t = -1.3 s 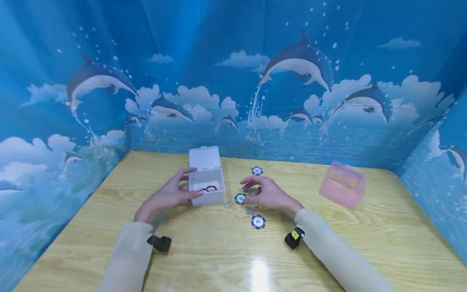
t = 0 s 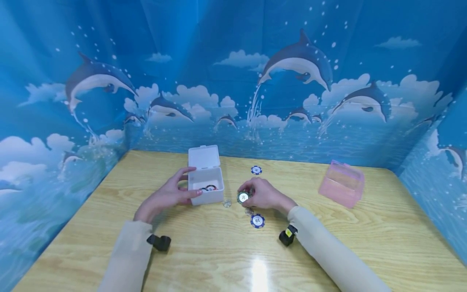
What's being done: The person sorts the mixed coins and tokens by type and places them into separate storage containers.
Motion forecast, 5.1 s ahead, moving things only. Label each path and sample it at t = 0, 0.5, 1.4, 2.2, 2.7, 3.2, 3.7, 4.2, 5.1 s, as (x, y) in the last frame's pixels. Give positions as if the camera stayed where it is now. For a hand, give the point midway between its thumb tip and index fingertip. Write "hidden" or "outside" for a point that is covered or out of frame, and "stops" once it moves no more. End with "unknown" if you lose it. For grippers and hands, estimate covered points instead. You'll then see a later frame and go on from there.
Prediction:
green poker chip: (243, 197) (243, 196) (246, 193) (243, 186) (236, 183) (229, 179) (221, 178) (218, 178) (204, 190)
right hand: (239, 199) (239, 199) (244, 192) (242, 183) (235, 179) (228, 176) (221, 175) (217, 174) (221, 176)

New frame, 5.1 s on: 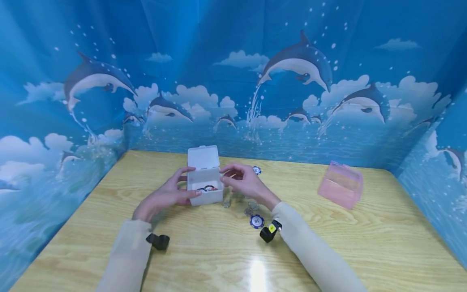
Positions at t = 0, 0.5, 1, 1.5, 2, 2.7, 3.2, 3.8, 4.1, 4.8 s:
right hand: (220, 176) (228, 184) (240, 188) (247, 195) (254, 206) (256, 220) (254, 222) (256, 225) (256, 224) (257, 221)

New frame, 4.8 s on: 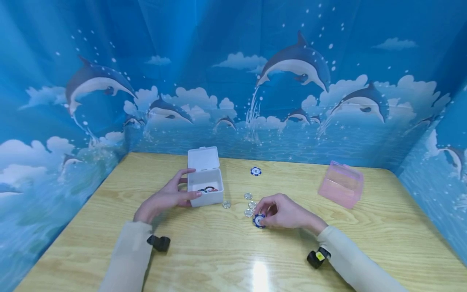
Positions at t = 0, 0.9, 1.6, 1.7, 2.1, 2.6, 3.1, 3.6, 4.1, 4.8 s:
blue and white poker chip: (260, 221) (259, 206) (253, 197) (252, 196) (248, 192) (239, 183) (231, 180) (225, 181) (219, 180) (217, 183)
right hand: (257, 221) (257, 204) (253, 195) (252, 194) (247, 189) (240, 179) (232, 177) (226, 176) (220, 175) (217, 173)

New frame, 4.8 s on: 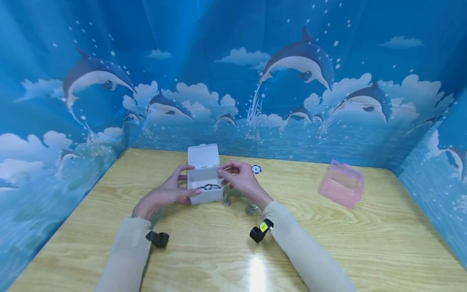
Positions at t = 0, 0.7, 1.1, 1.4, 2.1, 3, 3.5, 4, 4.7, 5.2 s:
right hand: (217, 171) (222, 169) (229, 169) (237, 168) (250, 167) (252, 168) (252, 169) (253, 173) (254, 174) (257, 172)

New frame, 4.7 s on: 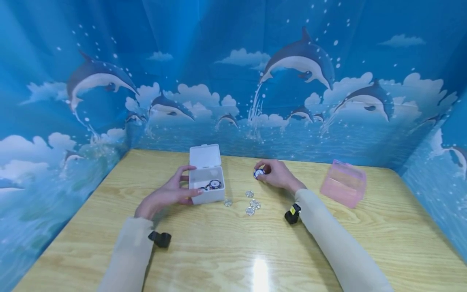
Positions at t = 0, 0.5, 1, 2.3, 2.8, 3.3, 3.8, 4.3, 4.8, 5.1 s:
blue and white poker chip: (259, 174) (262, 175) (262, 175) (254, 179) (248, 180) (241, 179) (234, 180) (230, 179) (224, 178) (222, 178)
right hand: (255, 174) (259, 172) (259, 173) (253, 176) (247, 177) (239, 176) (233, 176) (228, 175) (223, 174) (220, 174)

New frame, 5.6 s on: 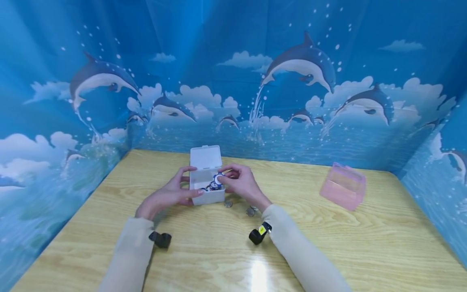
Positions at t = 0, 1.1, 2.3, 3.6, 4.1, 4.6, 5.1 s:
right hand: (217, 175) (218, 175) (238, 180) (284, 179) (300, 182) (318, 182) (331, 181)

